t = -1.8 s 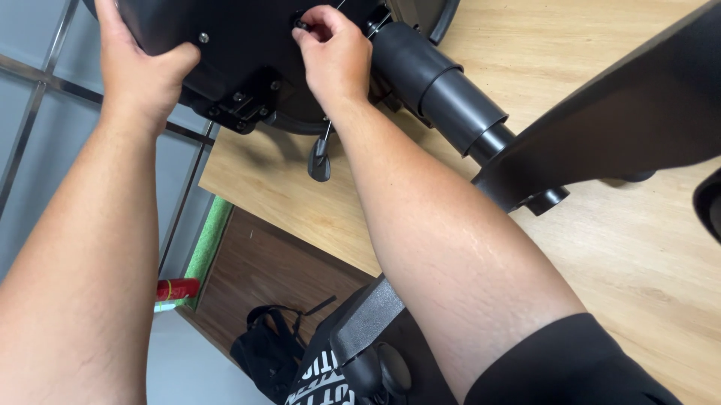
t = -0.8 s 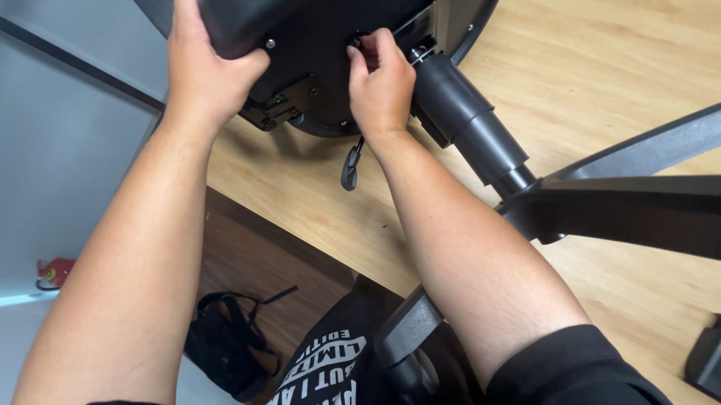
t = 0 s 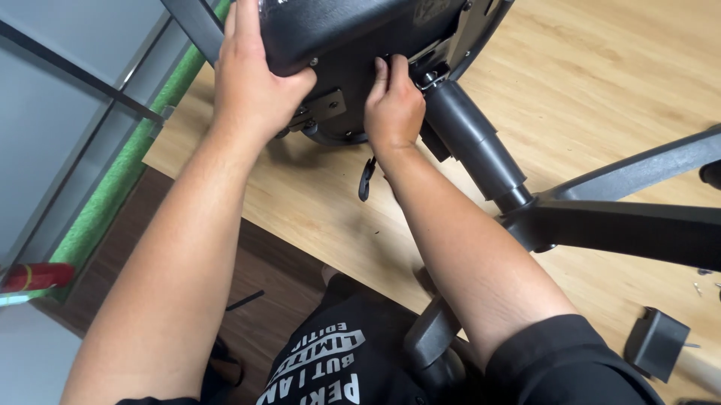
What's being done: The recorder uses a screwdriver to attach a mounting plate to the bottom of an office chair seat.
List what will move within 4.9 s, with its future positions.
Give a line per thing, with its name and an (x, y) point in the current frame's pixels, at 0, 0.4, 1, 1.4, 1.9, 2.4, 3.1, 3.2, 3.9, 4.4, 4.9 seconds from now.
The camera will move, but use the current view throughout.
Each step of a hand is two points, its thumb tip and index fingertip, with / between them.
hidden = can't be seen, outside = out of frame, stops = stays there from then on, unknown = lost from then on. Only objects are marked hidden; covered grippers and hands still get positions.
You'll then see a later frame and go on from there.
black office chair: (377, 68) (362, 49) (368, 45) (383, 50) (390, 54) (388, 55) (400, 51) (402, 53) (407, 58) (404, 58) (399, 56)
left hand: (301, 67)/outside (314, 81)/outside (319, 92)/(274, 9) (323, 96)/(282, 15) (327, 99)/(285, 18) (327, 99)/(287, 24) (329, 92)/(291, 18) (329, 90)/(294, 15) (334, 85)/(300, 8) (334, 82)/(301, 4) (332, 77)/(298, 0)
right hand: (379, 60)/(386, 65) (406, 62)/(388, 82) (395, 84)/(392, 83) (398, 87)/(405, 71) (401, 93)/(404, 74) (400, 85)/(402, 74) (405, 80)/(409, 83) (406, 80)/(411, 86) (410, 74)/(414, 86) (415, 69)/(410, 92) (422, 69)/(393, 98)

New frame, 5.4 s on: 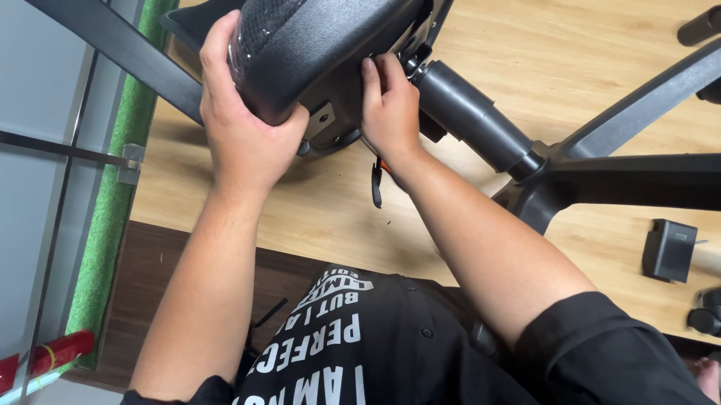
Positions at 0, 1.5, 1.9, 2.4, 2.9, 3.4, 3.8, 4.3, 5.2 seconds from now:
orange and blue screwdriver: (384, 165) (384, 165) (382, 169) (376, 174) (455, 152) (435, 127) (433, 119) stops
black office chair: (358, 56) (354, 65) (318, 78) (326, 77) (355, 77) (363, 71) (360, 70) (360, 65) (360, 63)
left hand: (288, 98)/(232, 25) (288, 98)/(228, 30) (285, 105)/(209, 38) (289, 102)/(214, 35) (294, 96)/(226, 21) (291, 94)/(229, 20) (288, 92)/(229, 30) (288, 91)/(230, 25) (285, 90)/(228, 24)
right hand: (364, 58)/(366, 66) (397, 112)/(399, 132) (391, 188)/(386, 178) (385, 187)/(388, 177) (467, 167)/(465, 146) (442, 138)/(441, 117) (444, 132)/(442, 106) (441, 134)/(444, 104) (445, 130)/(448, 101)

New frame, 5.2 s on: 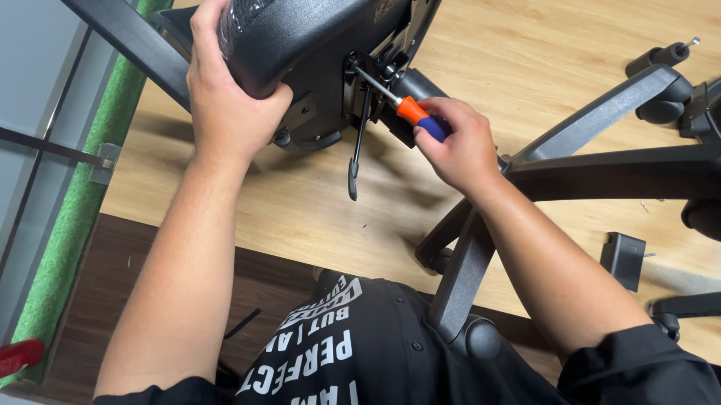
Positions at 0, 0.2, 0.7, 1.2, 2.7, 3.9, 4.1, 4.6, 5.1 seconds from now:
black office chair: (345, 56) (346, 56) (346, 55) (346, 56) (331, 45) (343, 49) stops
left hand: (274, 78)/(227, 4) (274, 78)/(229, 4) (276, 80)/(229, 6) (278, 74)/(232, 4) (282, 78)/(231, 15) (287, 82)/(239, 15) (288, 86)/(240, 17) (292, 83)/(240, 9) (289, 84)/(235, 3)
right hand: (420, 129)/(423, 103) (423, 127)/(423, 103) (422, 128)/(424, 98) (409, 117)/(411, 112) (399, 91)/(402, 131) (404, 95)/(406, 132) (397, 127)/(418, 126) (390, 125)/(409, 123) (395, 107)/(400, 126)

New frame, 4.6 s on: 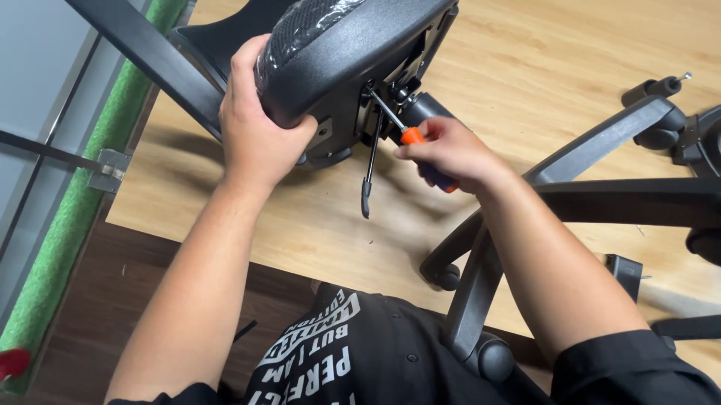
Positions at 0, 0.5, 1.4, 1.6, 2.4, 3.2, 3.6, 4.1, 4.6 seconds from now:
right hand: (396, 149)/(413, 147) (402, 133)/(405, 150) (397, 132)/(414, 148) (402, 121)/(406, 148) (401, 136)/(408, 140) (418, 148)/(429, 133) (405, 143)/(409, 150) (404, 133)/(419, 144) (406, 134)/(423, 143)

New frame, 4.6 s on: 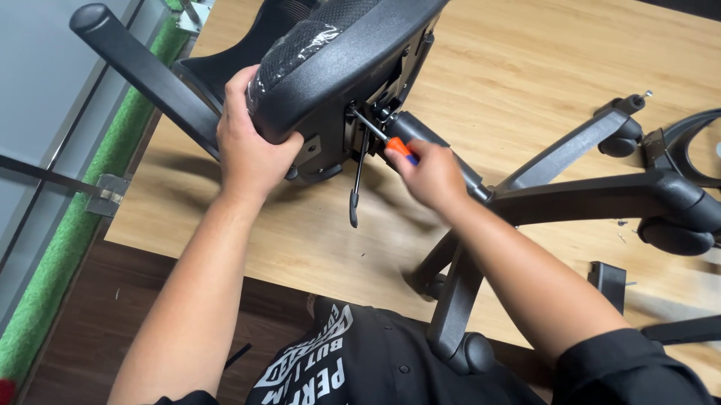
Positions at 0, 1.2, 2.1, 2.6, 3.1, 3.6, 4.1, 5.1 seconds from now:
right hand: (392, 150)/(408, 158) (390, 143)/(397, 164) (382, 153)/(402, 153) (384, 153)/(403, 148) (383, 156)/(398, 157) (382, 146)/(385, 162) (380, 151)/(384, 168) (371, 148)/(388, 170)

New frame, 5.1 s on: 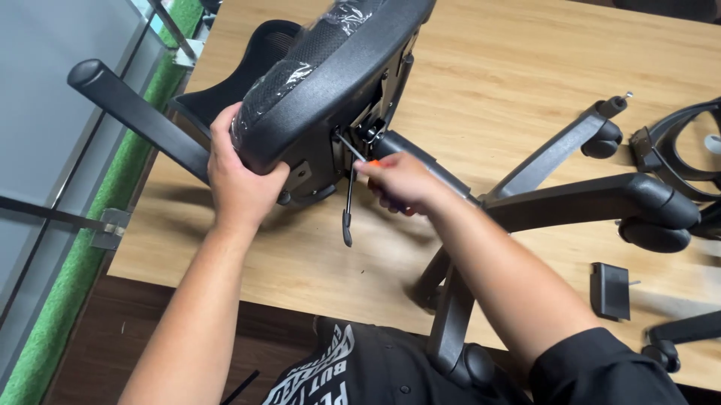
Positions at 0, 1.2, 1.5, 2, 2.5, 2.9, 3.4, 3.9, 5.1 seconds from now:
right hand: (358, 166)/(377, 186) (367, 159)/(370, 177) (364, 166)/(378, 174) (367, 166)/(377, 177) (368, 169)/(390, 165) (365, 157)/(383, 181) (368, 168)/(382, 184) (368, 171)/(390, 173) (364, 168)/(381, 182)

